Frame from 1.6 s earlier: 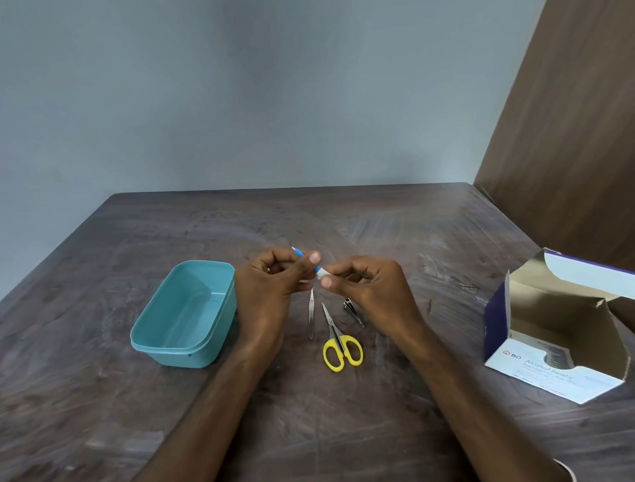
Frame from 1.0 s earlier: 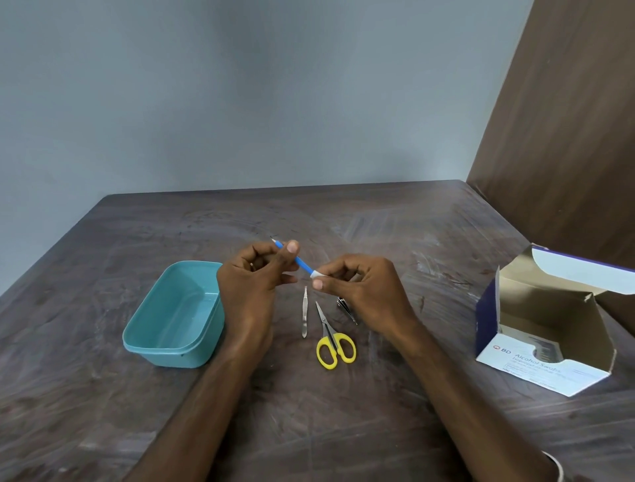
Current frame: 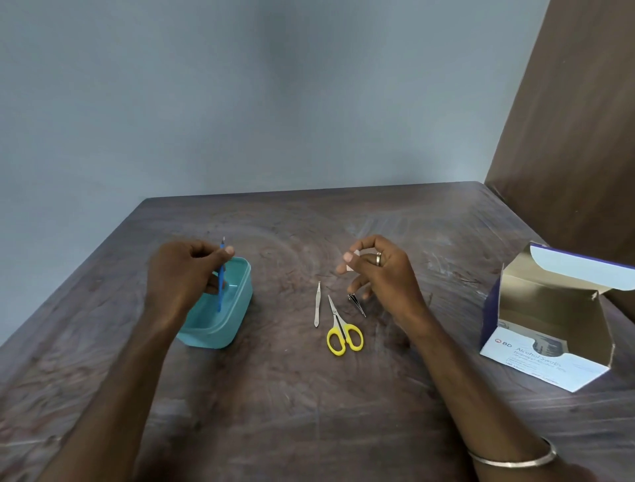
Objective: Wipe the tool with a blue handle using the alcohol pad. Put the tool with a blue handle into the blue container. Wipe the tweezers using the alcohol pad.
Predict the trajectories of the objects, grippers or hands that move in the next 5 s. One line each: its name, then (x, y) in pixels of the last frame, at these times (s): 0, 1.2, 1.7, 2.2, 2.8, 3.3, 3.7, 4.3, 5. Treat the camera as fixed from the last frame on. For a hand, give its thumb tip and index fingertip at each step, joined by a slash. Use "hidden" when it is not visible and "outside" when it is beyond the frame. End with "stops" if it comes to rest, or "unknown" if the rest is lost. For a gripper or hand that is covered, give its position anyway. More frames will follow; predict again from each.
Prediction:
small white alcohol pad: (350, 260) (356, 257) (354, 247) (353, 247) (356, 247) (354, 248) (343, 254) (336, 256) (335, 264)
metal tweezers: (317, 304) (317, 304) (317, 304) (317, 304) (317, 304) (319, 308) (316, 279) (332, 256) (335, 260)
left hand: (231, 245)/(228, 256) (223, 289)/(231, 292) (223, 290)/(230, 295) (224, 289)/(233, 295) (249, 238)/(243, 239) (326, 281)/(312, 290) (319, 261)/(316, 277) (327, 254)/(328, 251) (310, 243)/(311, 243)
right hand: (348, 253)/(354, 254) (357, 250)/(360, 247) (361, 237)/(358, 246) (354, 247)/(355, 250) (354, 255)/(358, 250) (356, 255)/(356, 250) (344, 261)/(344, 256) (333, 263)/(333, 259) (333, 265)/(336, 261)

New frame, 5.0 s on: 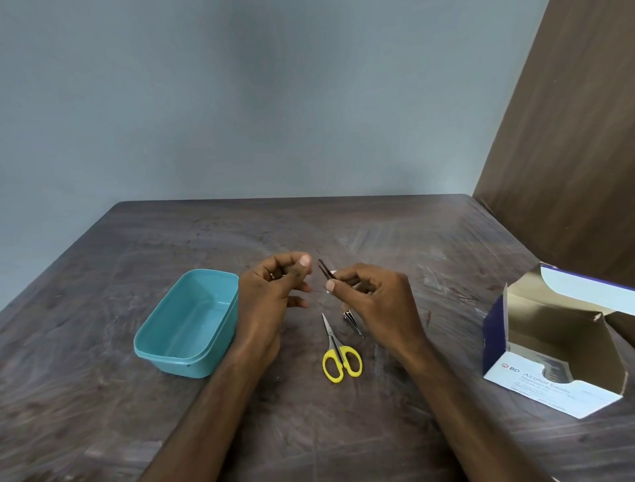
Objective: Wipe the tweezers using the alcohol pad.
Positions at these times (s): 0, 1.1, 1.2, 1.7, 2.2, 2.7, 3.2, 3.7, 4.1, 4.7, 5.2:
small white alcohol pad: (331, 281) (352, 277) (353, 278) (368, 252) (362, 262) (352, 275) (346, 279) (343, 276) (347, 279) (342, 279) (341, 280)
metal tweezers: (331, 277) (353, 261) (353, 262) (334, 269) (339, 274) (330, 280) (325, 278) (324, 276) (328, 275) stops
left hand: (306, 259)/(306, 259) (337, 287)/(340, 287) (334, 286)/(338, 292) (316, 282)/(320, 290) (312, 289)/(318, 289) (302, 285)/(307, 284) (297, 272)/(299, 272) (296, 275)/(301, 272) (298, 272)/(300, 270) (296, 275)/(300, 279) (299, 279)/(306, 283)
right hand: (330, 283)/(332, 277) (350, 263)/(355, 270) (349, 263)/(353, 269) (367, 254)/(374, 241) (366, 260)/(359, 252) (354, 269)/(350, 266) (348, 277)/(348, 271) (348, 275)/(351, 267) (348, 279)/(362, 252) (342, 276)/(362, 248) (338, 277)/(363, 248)

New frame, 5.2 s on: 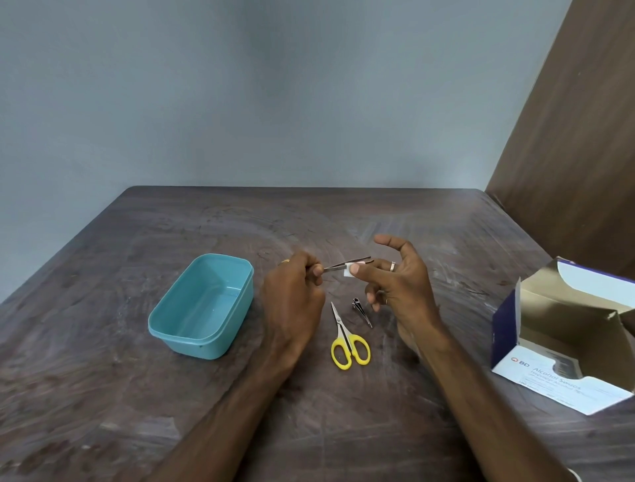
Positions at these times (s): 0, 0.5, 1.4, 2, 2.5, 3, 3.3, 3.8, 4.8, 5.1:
small white alcohol pad: (352, 269) (340, 274) (348, 269) (354, 265) (366, 258) (373, 262) (371, 256) (362, 262) (374, 252) (370, 254)
metal tweezers: (342, 265) (352, 267) (353, 263) (351, 261) (349, 259) (355, 262) (352, 258) (349, 260) stops
left hand: (310, 267)/(317, 271) (318, 274)/(324, 275) (327, 267)/(336, 273) (323, 266)/(334, 274) (318, 265)/(331, 272) (325, 268)/(335, 274) (323, 265)/(335, 270) stops
right hand: (349, 266)/(375, 238) (338, 272)/(365, 239) (345, 268)/(365, 239) (351, 263)/(372, 236) (365, 257)/(377, 242) (373, 261)/(375, 246) (373, 255)/(376, 243) (365, 259)/(368, 248) (383, 252)/(383, 248) (378, 252)/(372, 236)

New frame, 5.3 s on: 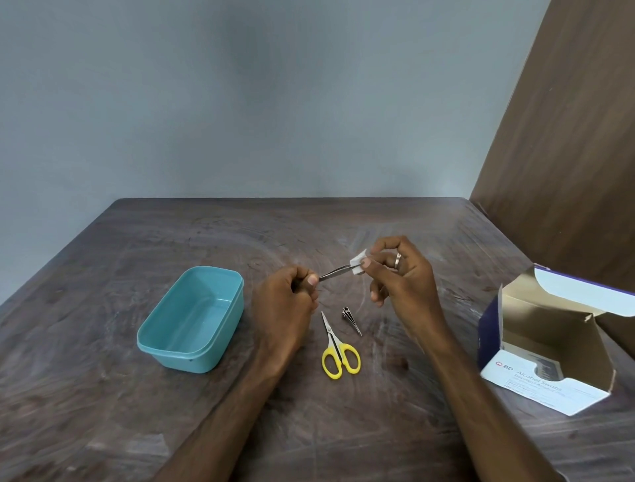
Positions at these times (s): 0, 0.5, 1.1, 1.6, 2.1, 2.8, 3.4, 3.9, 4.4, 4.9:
small white alcohol pad: (358, 262) (357, 260) (357, 261) (354, 271) (350, 263) (346, 269) (339, 268) (335, 277) (336, 275) (340, 268)
right hand: (366, 261)/(371, 254) (359, 267)/(358, 250) (360, 261)/(355, 257) (354, 273)/(350, 268) (355, 264)/(349, 260) (346, 273)/(344, 266) (336, 276)/(332, 272) (332, 283)/(333, 288) (332, 277)/(331, 281) (338, 275)/(335, 276)

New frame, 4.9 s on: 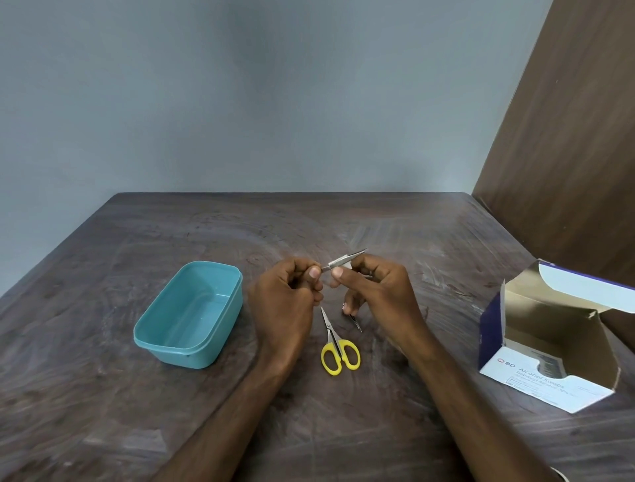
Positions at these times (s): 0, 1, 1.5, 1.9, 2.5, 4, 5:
small white alcohol pad: (340, 263) (367, 248) (361, 249) (360, 245) (373, 245) (332, 274) (333, 266)
metal tweezers: (337, 263) (342, 261) (345, 264) (340, 263) (335, 263) (319, 297) (331, 274)
left hand: (311, 266)/(320, 266) (316, 268)/(325, 268) (329, 271)/(335, 273) (322, 273)/(333, 272) (322, 269)/(329, 267) (306, 267)/(318, 272) (306, 259)/(311, 257)
right hand: (337, 270)/(335, 271) (365, 250)/(358, 253) (360, 252)/(355, 257) (364, 246)/(351, 248) (373, 247)/(375, 246) (336, 276)/(334, 266) (330, 279)/(330, 273)

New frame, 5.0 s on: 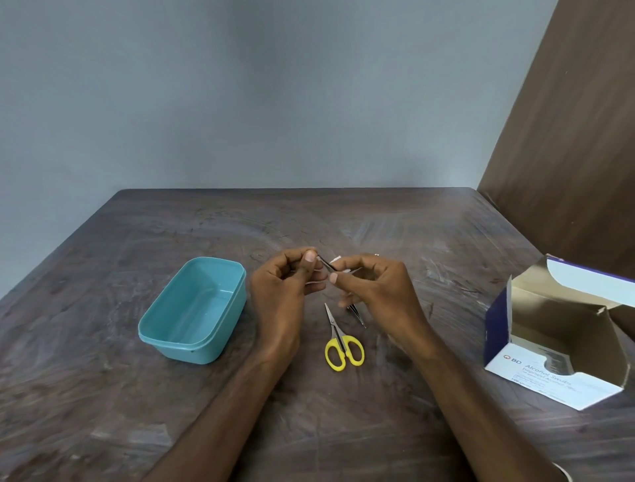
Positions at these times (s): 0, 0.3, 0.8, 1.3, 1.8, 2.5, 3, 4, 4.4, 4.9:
small white alcohol pad: (337, 262) (345, 253) (347, 249) (343, 252) (347, 243) (349, 250) (353, 255) (338, 260) (340, 262) (350, 256)
metal tweezers: (334, 270) (346, 265) (354, 265) (350, 268) (339, 264) (331, 275) (326, 277) (332, 280) (339, 283) (348, 278)
left hand: (309, 255)/(315, 253) (320, 255)/(319, 252) (327, 260)/(324, 254) (335, 265)/(332, 263) (328, 258)/(327, 256) (328, 255)/(326, 248) (330, 258)/(329, 250) (333, 270)/(325, 239) (339, 274)/(336, 244) (351, 289)/(343, 250)
right hand: (333, 275)/(334, 269) (343, 267)/(344, 260) (344, 268)/(344, 259) (339, 268)/(338, 262) (349, 259)/(343, 250) (347, 259)/(354, 236) (355, 254)/(360, 254) (357, 259)/(345, 257) (344, 270)/(347, 262) (354, 258)/(368, 242)

